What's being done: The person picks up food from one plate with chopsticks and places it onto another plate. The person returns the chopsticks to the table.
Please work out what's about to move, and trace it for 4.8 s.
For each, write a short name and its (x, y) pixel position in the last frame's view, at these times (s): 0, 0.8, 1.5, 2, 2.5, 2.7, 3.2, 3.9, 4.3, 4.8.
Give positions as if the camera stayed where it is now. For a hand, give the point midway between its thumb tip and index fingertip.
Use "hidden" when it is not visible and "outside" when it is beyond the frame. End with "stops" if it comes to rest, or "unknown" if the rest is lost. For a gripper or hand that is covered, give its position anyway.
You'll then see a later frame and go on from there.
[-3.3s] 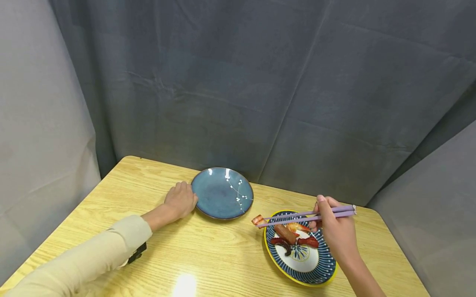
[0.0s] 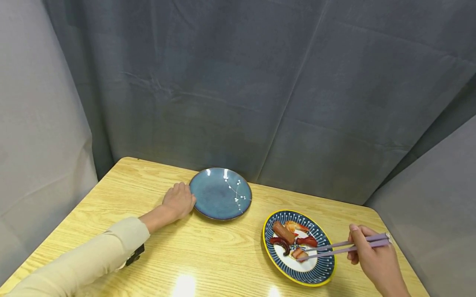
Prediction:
pair of purple chopsticks: (345, 247) (346, 244) (353, 240) (362, 237) (369, 235) (369, 234) (363, 237) (353, 239) (350, 244) (350, 247)

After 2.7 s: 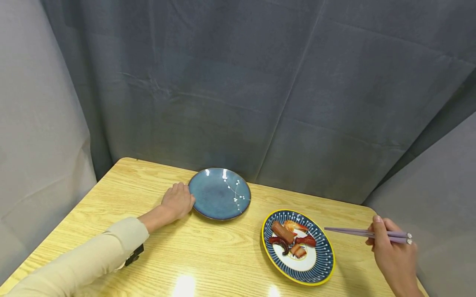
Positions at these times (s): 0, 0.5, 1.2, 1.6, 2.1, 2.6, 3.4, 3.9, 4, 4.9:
pair of purple chopsticks: (367, 233) (362, 236) (351, 239) (349, 243) (349, 247) (346, 252) (340, 255) stops
right hand: (375, 221) (368, 223) (354, 232) (349, 240) (348, 246) (344, 258) (341, 285) (340, 286) (340, 286) (337, 284)

